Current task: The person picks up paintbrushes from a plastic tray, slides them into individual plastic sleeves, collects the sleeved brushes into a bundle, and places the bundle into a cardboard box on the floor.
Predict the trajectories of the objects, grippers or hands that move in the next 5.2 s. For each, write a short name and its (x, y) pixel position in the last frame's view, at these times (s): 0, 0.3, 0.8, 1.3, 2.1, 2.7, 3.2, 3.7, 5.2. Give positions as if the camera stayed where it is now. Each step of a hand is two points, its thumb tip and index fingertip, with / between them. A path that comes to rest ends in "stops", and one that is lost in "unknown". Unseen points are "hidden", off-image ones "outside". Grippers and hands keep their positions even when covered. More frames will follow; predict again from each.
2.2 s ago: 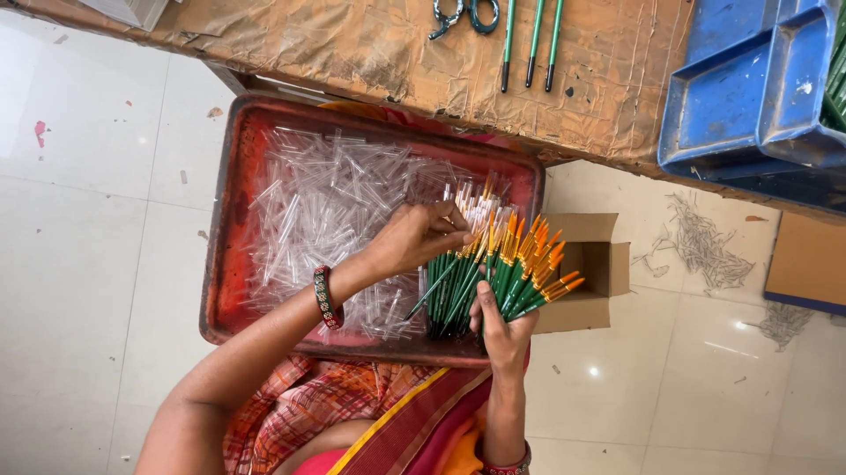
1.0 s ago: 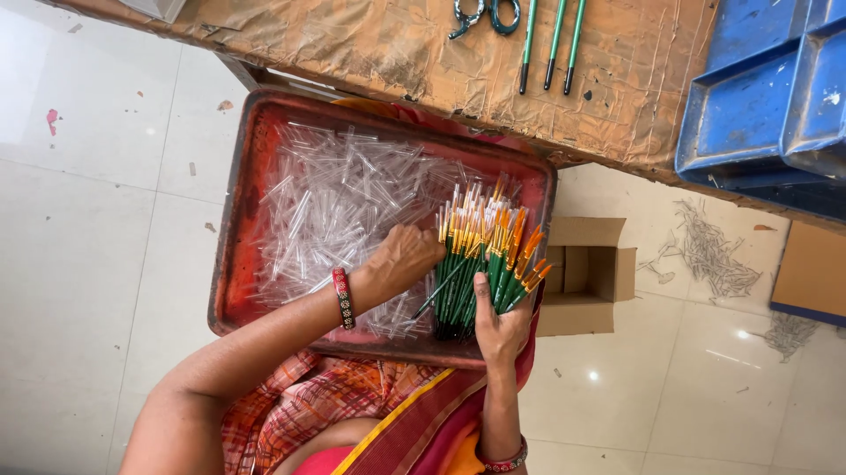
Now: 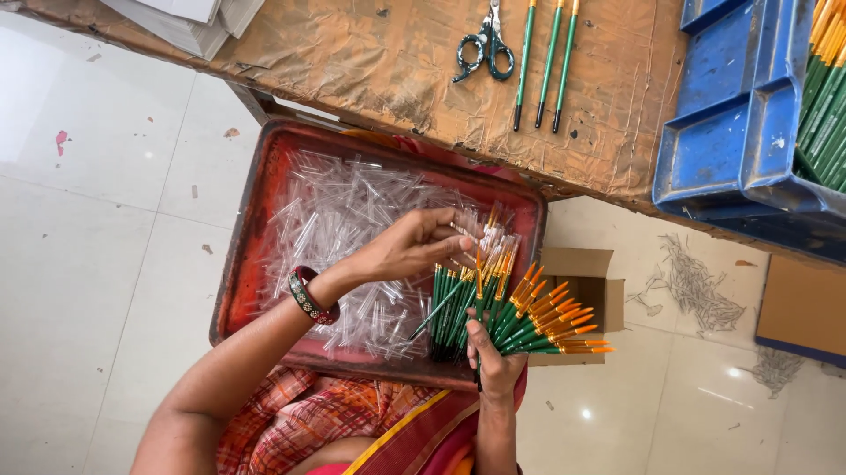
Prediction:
bunch of green paintbrushes: (526, 322) (527, 326) (524, 313) (524, 327) (528, 328) (487, 303) (458, 293) (513, 297) (472, 307)
left hand: (466, 243)/(477, 240) (474, 241)/(486, 242) (462, 268)/(455, 259) (475, 248)/(488, 251) (471, 237)/(484, 237) (457, 270)/(446, 264) (409, 279)/(407, 279) (423, 290)/(435, 286) (466, 253)/(465, 234)
right hand: (476, 322)/(478, 313) (476, 322)/(480, 313) (490, 308)/(491, 299) (478, 329)/(476, 323) (479, 328)/(481, 317) (477, 311)/(482, 311) (436, 306)/(433, 298) (484, 299)/(476, 291) (475, 309)/(482, 298)

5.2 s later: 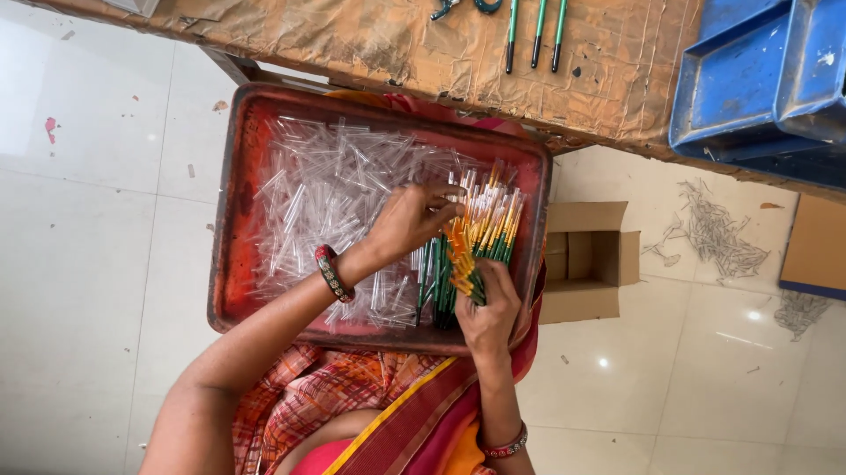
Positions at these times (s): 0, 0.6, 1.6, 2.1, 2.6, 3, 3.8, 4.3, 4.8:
bunch of green paintbrushes: (467, 270) (528, 291) (491, 259) (525, 283) (493, 269) (493, 263) (513, 260) (521, 282) (522, 260)
left hand: (457, 213)/(456, 193) (466, 180)/(473, 179) (460, 220)/(455, 195) (469, 181)/(481, 184) (467, 234)/(445, 232) (423, 244)/(427, 232) (438, 240)/(437, 233) (461, 178)/(477, 179) (455, 220)/(450, 204)
right hand: (470, 273)/(477, 261) (482, 294)/(483, 286) (476, 266)/(476, 264) (483, 292)/(486, 281) (477, 276)/(481, 270) (466, 269)/(464, 259) (484, 266)/(479, 255) (475, 289)/(478, 278) (491, 262)/(488, 250)

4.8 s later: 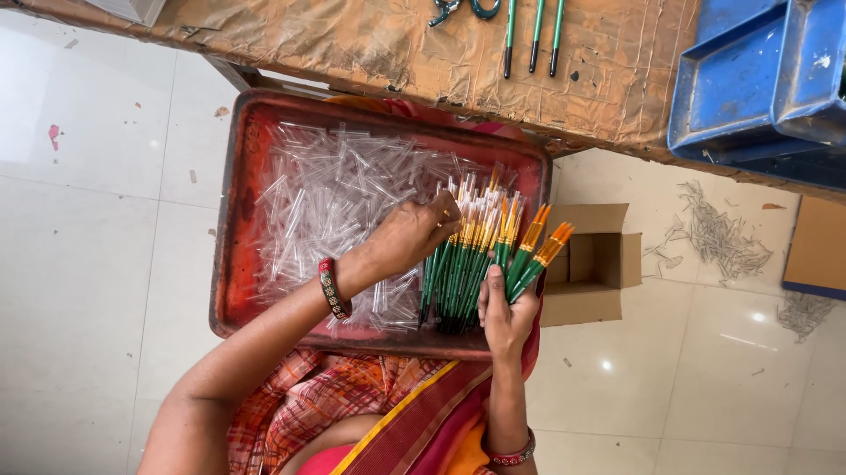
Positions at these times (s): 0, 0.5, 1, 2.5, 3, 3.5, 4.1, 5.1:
bunch of green paintbrushes: (524, 267) (527, 295) (509, 271) (523, 285) (519, 291) (518, 263) (514, 270) (512, 276)
left hand: (457, 227)/(452, 212) (470, 190)/(488, 191) (462, 225)/(460, 210) (473, 214)/(481, 204) (477, 229)/(475, 233) (404, 254)/(402, 264) (401, 244)/(396, 246) (450, 243)/(458, 236)
right hand: (493, 268)/(490, 257) (482, 298)/(482, 290) (485, 266)/(490, 253) (487, 287)/(478, 278) (477, 288)/(470, 279) (498, 264)/(500, 253) (492, 275)/(475, 264) (479, 286)/(467, 281)

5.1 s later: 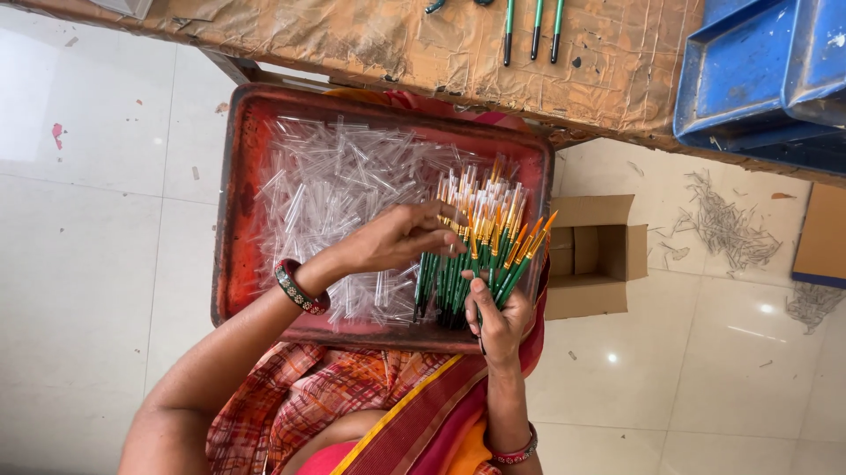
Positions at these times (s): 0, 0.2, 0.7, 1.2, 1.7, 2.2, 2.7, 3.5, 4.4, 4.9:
bunch of green paintbrushes: (513, 270) (515, 287) (512, 283) (505, 270) (511, 290) (498, 277) (499, 262) (489, 267) (488, 257) (485, 260)
left hand: (449, 237)/(458, 231) (455, 208)/(472, 206) (471, 233)/(470, 223) (461, 202)/(457, 196) (467, 170)/(464, 171) (466, 216)/(456, 202) (463, 219)/(452, 201) (466, 227)/(448, 227) (397, 238)/(396, 242) (400, 231)/(391, 237)
right hand: (479, 281)/(468, 275) (480, 290)/(467, 287) (475, 284)/(467, 278) (486, 279)/(468, 268) (475, 292)/(467, 288) (465, 279)/(458, 268) (486, 274)/(474, 259) (471, 274)/(457, 267) (483, 267)/(470, 253) (478, 273)/(466, 264)

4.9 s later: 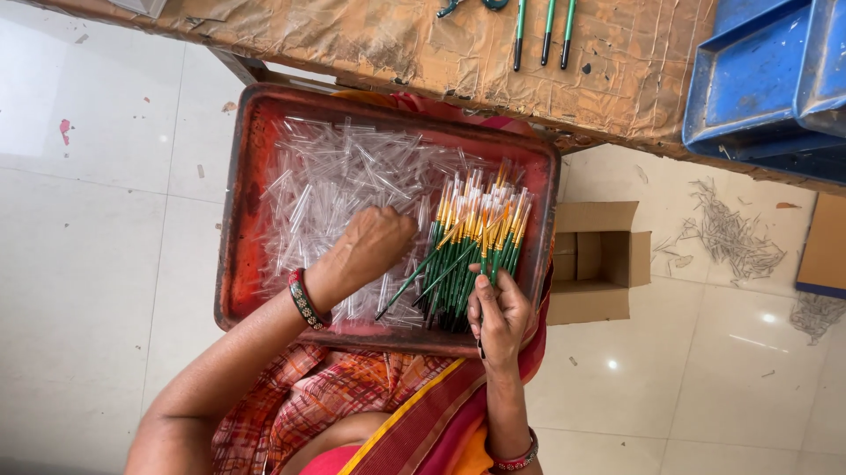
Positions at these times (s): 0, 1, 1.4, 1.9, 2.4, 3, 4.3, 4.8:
bunch of green paintbrushes: (490, 264) (480, 270) (481, 267) (475, 272) (471, 271) hidden hidden hidden
left hand: (405, 232)/(396, 238) (459, 235)/(460, 225) (465, 207)/(473, 202) (460, 182)/(472, 183) (468, 219)/(474, 224) (439, 192)/(458, 185) (439, 263)/(413, 248) (469, 247)/(435, 244)
right hand: (483, 277)/(471, 268) (467, 274)/(457, 265) (482, 279)/(464, 270) (471, 291)/(458, 280) (467, 287)/(453, 277) (475, 270)/(492, 255) (473, 276)/(494, 261) (490, 265)/(523, 254)

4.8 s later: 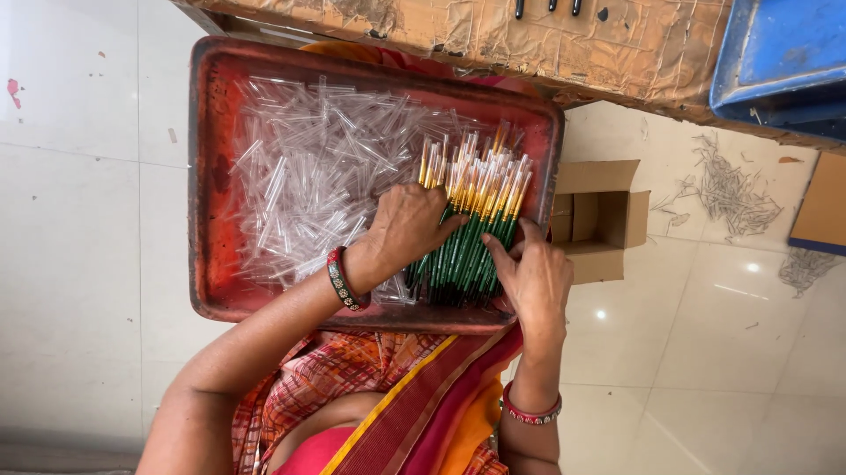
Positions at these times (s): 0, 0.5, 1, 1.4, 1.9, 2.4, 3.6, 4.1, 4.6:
bundle of sleeved green paintbrushes: (473, 227) (476, 222) (502, 253) (546, 261) (683, 238) (678, 234) outside hidden outside
left hand: (466, 218)/(429, 215) (484, 227)/(449, 212) (506, 277)/(494, 221) (505, 215)/(505, 201) (513, 263)/(515, 203) (418, 259)/(421, 218) outside outside outside
right hand: (488, 237)/(522, 224) (457, 244)/(496, 217) (447, 290)/(465, 248) (523, 271)/(534, 230) (640, 270)/(702, 167) (607, 234)/(697, 160) (589, 132)/(766, 133) unknown

